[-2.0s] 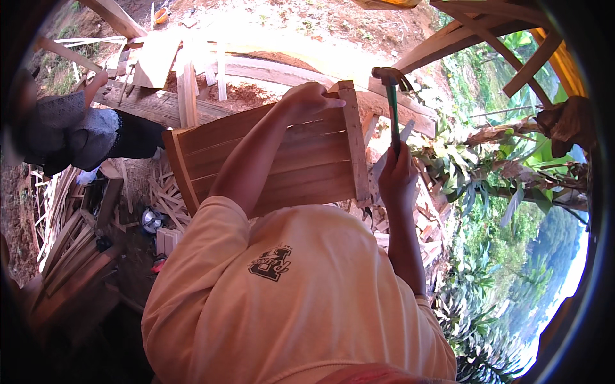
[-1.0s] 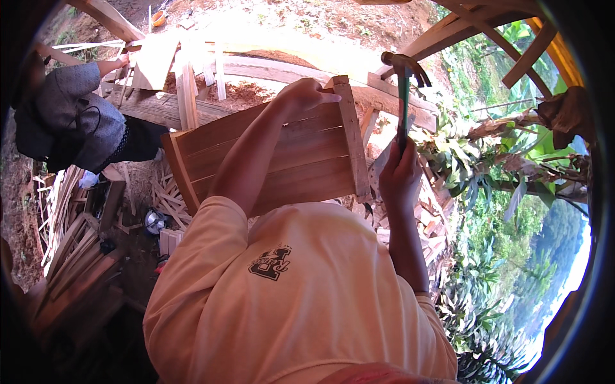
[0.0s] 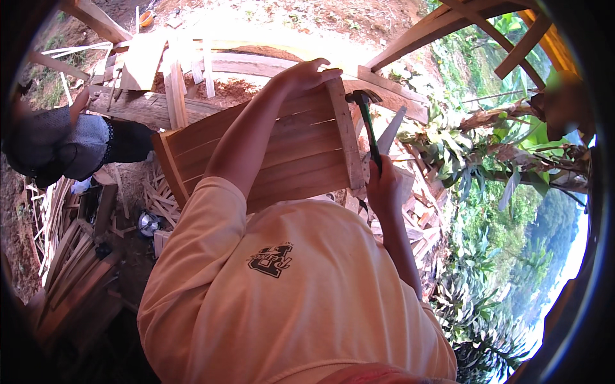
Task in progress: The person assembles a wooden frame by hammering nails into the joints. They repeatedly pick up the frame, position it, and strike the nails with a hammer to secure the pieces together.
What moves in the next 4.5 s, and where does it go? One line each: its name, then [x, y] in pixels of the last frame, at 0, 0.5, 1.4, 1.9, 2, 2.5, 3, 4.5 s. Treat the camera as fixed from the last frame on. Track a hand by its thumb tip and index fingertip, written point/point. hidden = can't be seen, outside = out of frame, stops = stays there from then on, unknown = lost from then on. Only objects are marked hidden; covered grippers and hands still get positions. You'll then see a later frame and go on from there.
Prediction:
green-handled claw hammer: [369, 127] [370, 122] [342, 171] [343, 141] [335, 167] [352, 126] [375, 143] [389, 126]
left hand: [344, 75]/[327, 68] [334, 64]/[322, 81] [313, 66]/[298, 90] [312, 65]/[298, 85] [311, 67]/[296, 88] [309, 68]/[299, 86] [312, 69]/[301, 89] [334, 79]/[320, 95]
right hand: [372, 163]/[374, 160] [387, 150]/[390, 144] [377, 155]/[383, 150] [371, 161]/[379, 157] [370, 169]/[380, 165] [373, 153]/[378, 148] [388, 157]/[391, 157] [385, 160]/[388, 157]

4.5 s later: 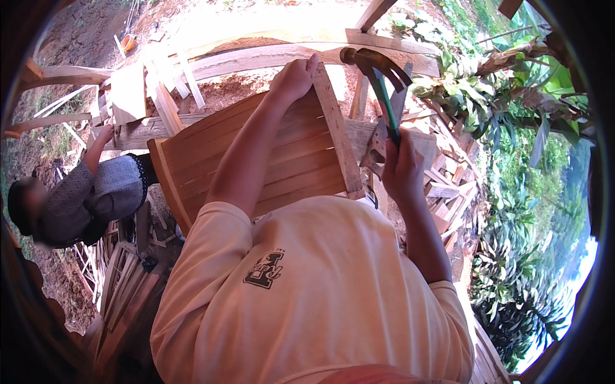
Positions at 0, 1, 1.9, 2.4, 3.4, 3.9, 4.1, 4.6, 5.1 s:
green-handled claw hammer: [383, 100] [394, 93] [393, 96] [372, 130] [413, 107] [373, 130] [415, 106] [366, 130] [392, 180]
left hand: [315, 57]/[307, 76] [315, 55]/[308, 75] [322, 55]/[316, 73] [327, 55]/[321, 73] [326, 53]/[322, 72] [328, 57]/[319, 76] [326, 56]/[316, 79] [327, 55]/[317, 71] [328, 55]/[317, 71]
right hand: [386, 141]/[389, 136] [396, 139]/[395, 141] [403, 148]/[405, 151] [390, 161]/[396, 162] [399, 156]/[404, 153] [387, 166]/[392, 165] [398, 157]/[402, 158] [383, 166]/[390, 170] [400, 212]/[405, 205]

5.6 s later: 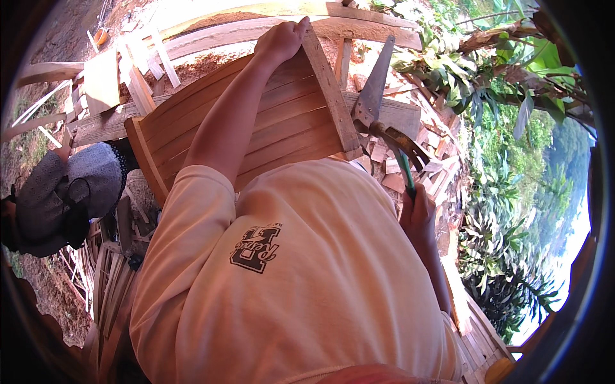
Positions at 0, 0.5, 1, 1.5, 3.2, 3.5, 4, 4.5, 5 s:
green-handled claw hammer: [405, 167] [388, 158] [376, 119] [391, 122] [358, 72] [365, 72] [404, 106] [404, 154] [391, 154]
slatted wooden crate frame: [246, 117] [246, 116] [244, 119] [245, 119] [239, 130] [243, 124] [220, 68] [221, 25] [246, 1]
left hand: [307, 20]/[295, 38] [310, 20]/[300, 34] [310, 21]/[299, 37] [310, 21]/[300, 39] [140, 153]/[164, 152] [144, 146]/[161, 155] [123, 104]/[109, 118] [259, 75]/[232, 63] [263, 16]/[228, 3]
right hand: [403, 194]/[406, 188] [394, 192]/[398, 186] [390, 157]/[394, 153] [389, 160]/[394, 158] [338, 103]/[346, 97] [348, 97]/[355, 93] [383, 122]/[388, 121] [386, 161]/[386, 158] [378, 161]/[374, 163]

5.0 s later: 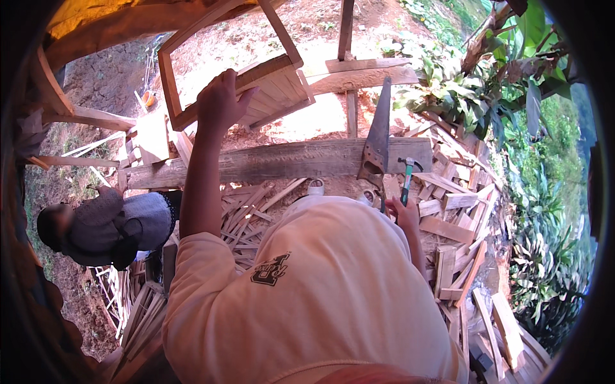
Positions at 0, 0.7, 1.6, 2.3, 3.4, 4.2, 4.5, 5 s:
green-handled claw hammer: [406, 188] [402, 162] [399, 108] [392, 135] [381, 146] [383, 190] [383, 186] [406, 195]
slatted wooden crate frame: [245, 77] [224, 79] [280, 142] [295, 155] [265, 147] [272, 151] [273, 151] [278, 151]
left hand: [258, 86]/[234, 80] [177, 78]/[161, 80] [172, 157]/[192, 146] [213, 161]/[220, 163] [364, 119]/[356, 104] [359, 97]/[364, 105] stops
right hand: [393, 197]/[391, 200] [389, 166]/[388, 170] [392, 110]/[387, 111] [373, 154]/[385, 151] [355, 163]/[365, 160] [382, 225]/[390, 227] [381, 223]/[389, 224] [388, 230]/[396, 227]

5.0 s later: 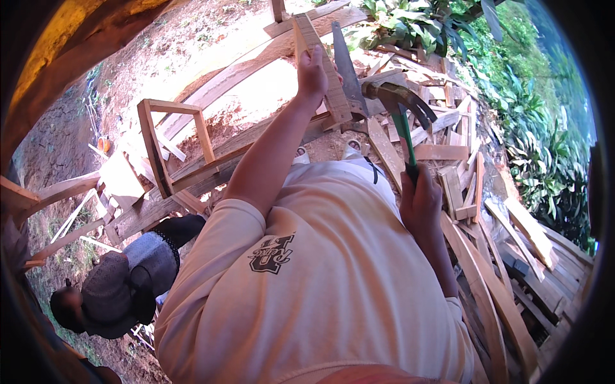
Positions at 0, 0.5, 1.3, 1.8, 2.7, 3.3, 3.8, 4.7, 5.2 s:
green-handled claw hammer: [405, 132] [424, 120] hidden hidden hidden [410, 167] [406, 174] [397, 185] [398, 189]
slatted wooden crate frame: [248, 137] [265, 121] [247, 133] stops
small metal nail: hidden hidden hidden hidden hidden [323, 114] [334, 102] [324, 110] [324, 113]
left hand: [316, 45]/[322, 53] [330, 43]/[336, 51] [152, 219]/[155, 221] [176, 190]/[171, 193] [123, 215]/[122, 213] [319, 115]/[317, 108] [332, 107]/[329, 102] [320, 114]/[318, 110] [321, 117]/[319, 113]
right hand: [399, 175]/[407, 170] [421, 148]/[422, 149] [388, 145]/[394, 151] [373, 176]/[380, 183] [375, 178]/[382, 184] [410, 176]/[413, 183] [403, 186]/[406, 192] [394, 191]/[397, 197] [394, 196]/[397, 202]

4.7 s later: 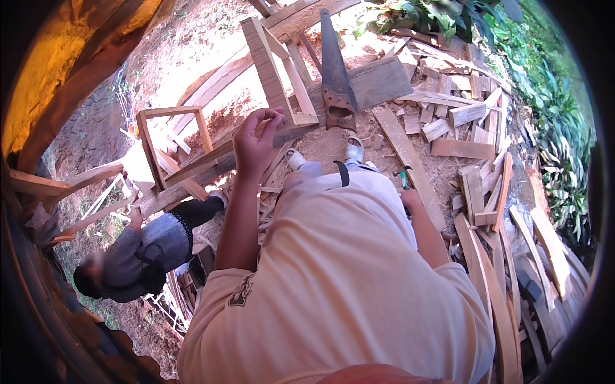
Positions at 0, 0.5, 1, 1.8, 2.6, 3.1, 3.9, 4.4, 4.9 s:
green-handled claw hammer: [405, 182] [405, 187] [406, 178] [332, 118] [333, 111] [331, 117] [334, 125] [338, 114] [358, 118]
small metal nail: [283, 114] [282, 118] [283, 116] [296, 108] [299, 107] [302, 109] [301, 108] [301, 107] hidden
left hand: [277, 119]/[276, 115] [279, 121]/[276, 117] [281, 121]/[279, 116] [294, 114]/[292, 109] [298, 113]/[296, 110] [300, 113]/[297, 109] [300, 113]/[297, 110] [302, 114]/[297, 109] [307, 123]/[278, 117]
right hand: [400, 189]/[403, 196] [399, 194]/[403, 201] [402, 183]/[404, 193] [365, 159]/[363, 135] [369, 164]/[364, 134] [368, 169]/[363, 141] [371, 164]/[363, 140] [373, 164]/[368, 137] [378, 170]/[377, 148]

